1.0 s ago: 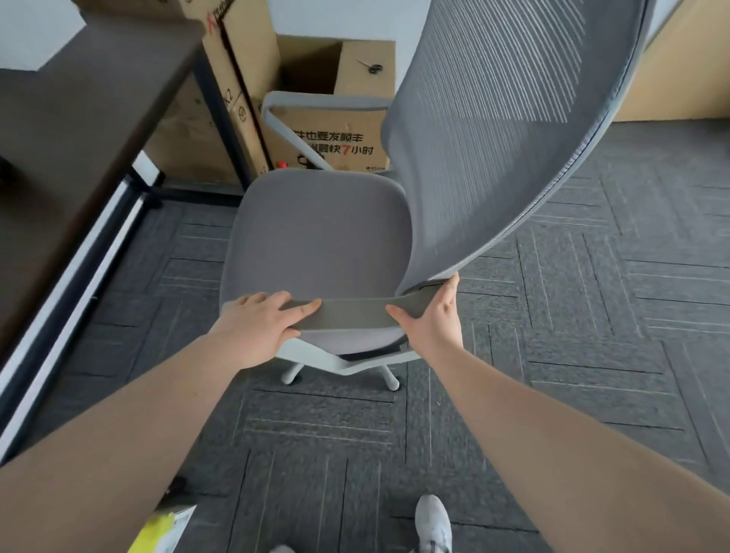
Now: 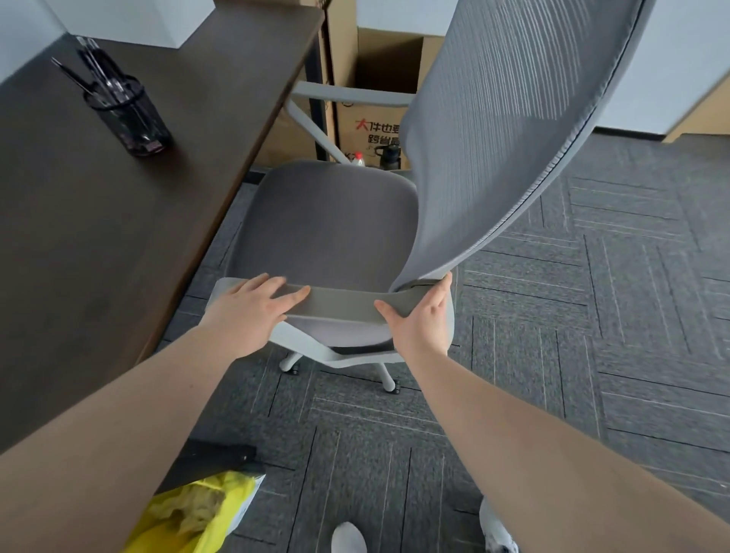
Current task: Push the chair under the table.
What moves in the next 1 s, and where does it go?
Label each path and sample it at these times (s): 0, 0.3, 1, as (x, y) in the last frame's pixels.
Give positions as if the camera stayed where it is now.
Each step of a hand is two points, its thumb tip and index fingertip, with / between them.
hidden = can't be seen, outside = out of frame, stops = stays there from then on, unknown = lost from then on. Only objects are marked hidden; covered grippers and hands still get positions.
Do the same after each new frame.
gray mesh office chair: (399, 205) (381, 205) (382, 201)
left hand: (285, 309)/(307, 279) (252, 303)/(280, 274) (290, 315)/(301, 274)
right hand: (381, 295)/(455, 268) (350, 299)/(426, 277) (377, 313)/(426, 274)

